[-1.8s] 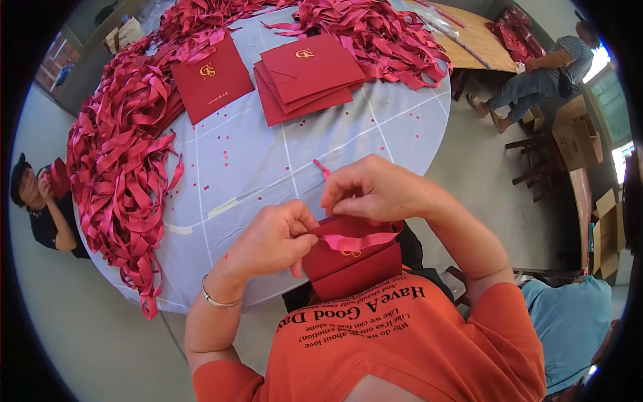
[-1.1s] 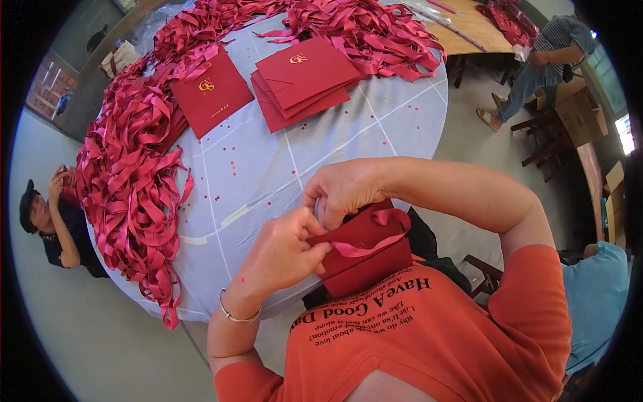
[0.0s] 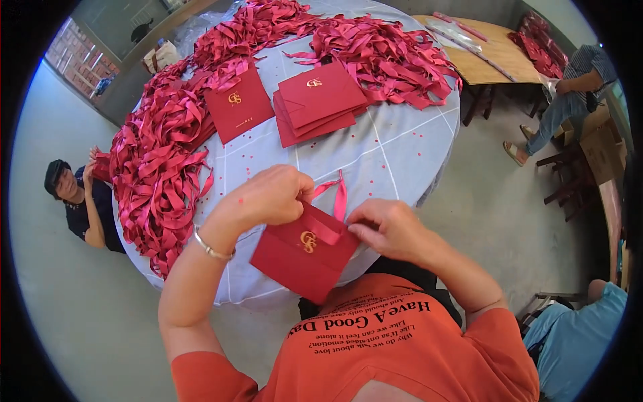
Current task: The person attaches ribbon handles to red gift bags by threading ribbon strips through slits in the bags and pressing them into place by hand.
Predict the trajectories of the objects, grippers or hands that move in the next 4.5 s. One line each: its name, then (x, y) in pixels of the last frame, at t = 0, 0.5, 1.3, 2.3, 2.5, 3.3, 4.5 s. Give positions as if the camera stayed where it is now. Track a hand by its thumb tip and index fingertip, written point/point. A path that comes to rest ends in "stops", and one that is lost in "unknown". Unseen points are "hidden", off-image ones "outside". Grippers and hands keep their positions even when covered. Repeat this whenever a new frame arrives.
red gift bag with gold logo: (305, 251) (296, 251) (293, 243) (294, 249) (292, 250) (290, 245) (327, 213)
pink satin ribbon handle: (328, 223) (320, 215) (330, 216) (331, 225) (329, 225) (340, 219) (279, 154)
left hand: (291, 204)/(300, 202) (273, 202)/(281, 185) (299, 242)/(288, 205) (298, 252)/(289, 214) (296, 253)/(288, 215) (299, 251)/(289, 213) (297, 218)/(275, 191)
right hand: (354, 228)/(353, 219) (365, 178)/(360, 170) (354, 189)/(355, 185) (369, 208)/(363, 201) (365, 206)/(364, 199) (383, 195)/(384, 189) (293, 139)/(289, 128)

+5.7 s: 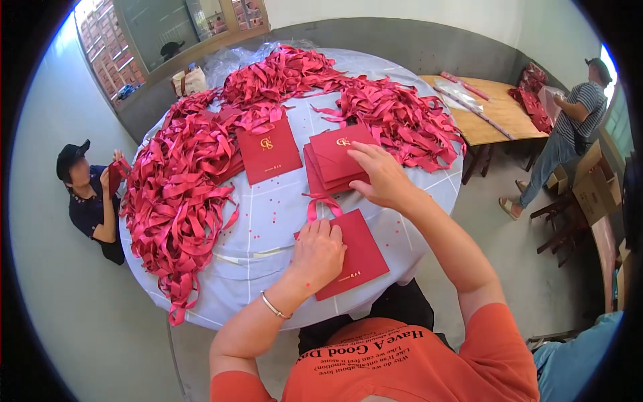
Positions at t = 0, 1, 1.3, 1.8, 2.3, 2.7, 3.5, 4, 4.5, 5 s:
red gift bag with gold logo: (345, 254) (350, 266) (349, 269) (342, 275) (341, 287) (341, 290) stops
pink satin ribbon handle: (323, 204) (317, 212) (314, 213) (316, 212) (322, 221) (327, 224) (329, 227) (329, 228) (332, 221) (336, 230)
pink satin ribbon handle: hidden hidden (405, 149) (387, 198) (390, 227) (389, 228) (388, 225) (387, 227) stops
left hand: (342, 246)/(335, 235) (339, 244)/(334, 230) (338, 244)/(331, 231) (339, 244)/(330, 237) (336, 254)/(338, 250) (337, 260)/(345, 255) (335, 263)/(343, 261) (341, 259)/(343, 259) (338, 262)/(344, 245) (339, 265)/(346, 258)
right hand: (355, 181)/(353, 151) (404, 143)/(415, 140) (403, 142)/(407, 145) (391, 226)/(387, 211) (355, 267)/(352, 257) (356, 275)/(352, 267) (361, 261)/(361, 259) (361, 266)/(361, 261) (358, 278)/(358, 272) (359, 271)/(359, 266)

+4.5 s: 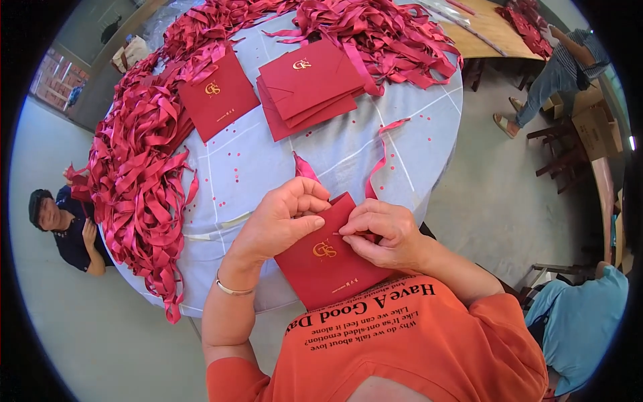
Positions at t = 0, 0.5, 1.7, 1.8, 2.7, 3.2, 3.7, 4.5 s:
red gift bag with gold logo: (331, 257) (330, 258) (333, 265) (334, 265) (343, 271) stops
pink satin ribbon handle: (304, 169) (312, 179) (310, 181) (312, 182) (317, 201) (310, 197) (312, 194) (308, 192)
pink satin ribbon handle: (376, 170) (375, 171) (379, 162) (364, 222) (388, 230) (390, 213) (393, 214) (393, 244)
left hand: (321, 221)/(325, 197) (323, 224)/(330, 213) (323, 227)/(327, 218) (327, 227)/(329, 217) (339, 240)/(335, 233) (341, 242)/(340, 231) (344, 239)/(342, 227) (344, 232)/(340, 224)
right hand: (349, 237)/(348, 231) (349, 228)/(347, 223) (340, 220)/(348, 210) (340, 209)/(347, 202) (348, 234)/(365, 223) (311, 168)/(319, 168) (314, 163)/(324, 165) (420, 266)/(404, 247)

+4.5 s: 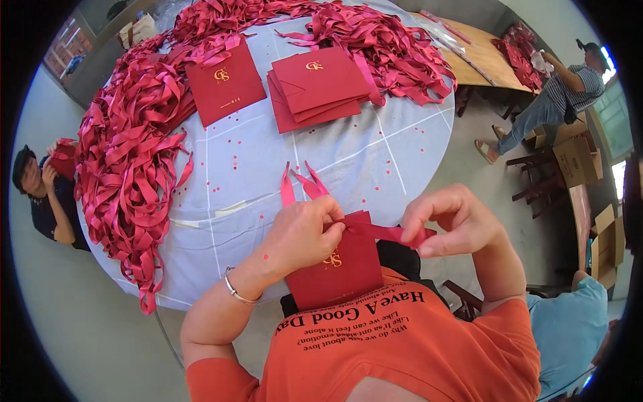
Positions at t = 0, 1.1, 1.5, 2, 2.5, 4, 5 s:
pink satin ribbon handle: (394, 234) (368, 241) (350, 216) (349, 223) (349, 222) (332, 229) (372, 207)
left hand: (338, 227)/(334, 220) (339, 224)/(333, 218) (326, 219)/(333, 210) (276, 192)/(276, 188) (290, 237)/(288, 228) (301, 234)/(316, 216) (303, 233)/(306, 236)
right hand: (418, 255)/(404, 237) (415, 264)/(410, 243) (359, 220)/(352, 210) (352, 220)/(349, 210) (355, 216)/(349, 209) (338, 227)/(336, 221) (345, 246)/(336, 242)

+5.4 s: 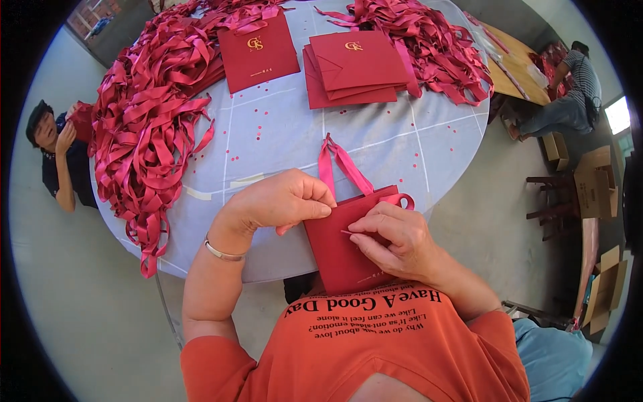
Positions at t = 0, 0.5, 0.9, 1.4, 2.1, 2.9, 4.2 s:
red gift bag with gold logo: (354, 242) (355, 243) (354, 242) (354, 246) (357, 250) (366, 250) (357, 248)
pink satin ribbon handle: (344, 164) (344, 162) (346, 162) (350, 166) (339, 162) (331, 172) (359, 178)
pink satin ribbon handle: (400, 200) (387, 208) (404, 199) (405, 206) (407, 201) (369, 259) (356, 224)
left hand: (328, 213)/(329, 215) (325, 220)/(332, 219) (324, 216)/(330, 220) (326, 220)/(333, 220) (323, 219)/(337, 220) (329, 235)/(324, 226) (348, 204)/(333, 218)
right hand: (359, 234)/(357, 226) (357, 216)/(358, 217) (355, 225)/(358, 219) (351, 233)/(357, 230) (339, 218)/(343, 214) (346, 228)/(334, 222) (382, 218)/(390, 200)

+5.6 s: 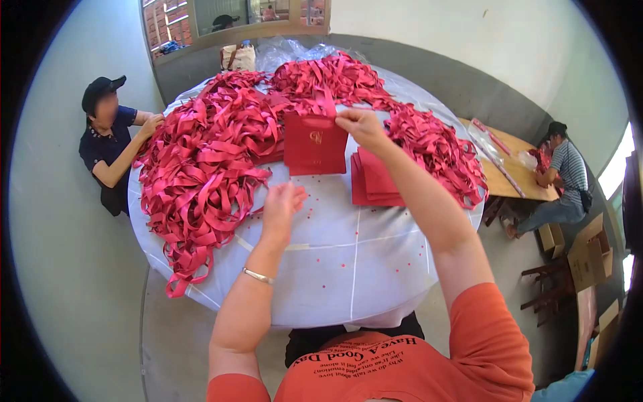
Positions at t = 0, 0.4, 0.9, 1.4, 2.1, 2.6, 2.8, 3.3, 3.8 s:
pink satin ribbon handle: (325, 102) (316, 116) stops
folded red gift bag with gold logo: (380, 176) (380, 176) (387, 176) (345, 265) (337, 271) (337, 278) (339, 283) (341, 297) (340, 301)
pink satin ribbon strip: (422, 179) (422, 179) (422, 179) (422, 179) (422, 179) (422, 179) (420, 184) (411, 204) (398, 249)
left hand: (287, 181)/(292, 183) (301, 189)/(299, 189) (309, 195)/(303, 189) (335, 219)/(334, 210) (334, 223)/(332, 220) (341, 240)/(327, 240) (346, 245)/(334, 246) (354, 259)/(347, 263) (354, 265)/(347, 271)
right hand: (336, 120)/(335, 118) (339, 121)/(345, 106) (395, 213)/(389, 166) (358, 300)/(346, 255) (354, 313)/(340, 258) (417, 201)/(419, 192) (419, 168)/(425, 171) (410, 225)/(411, 222) (399, 228)/(409, 231)

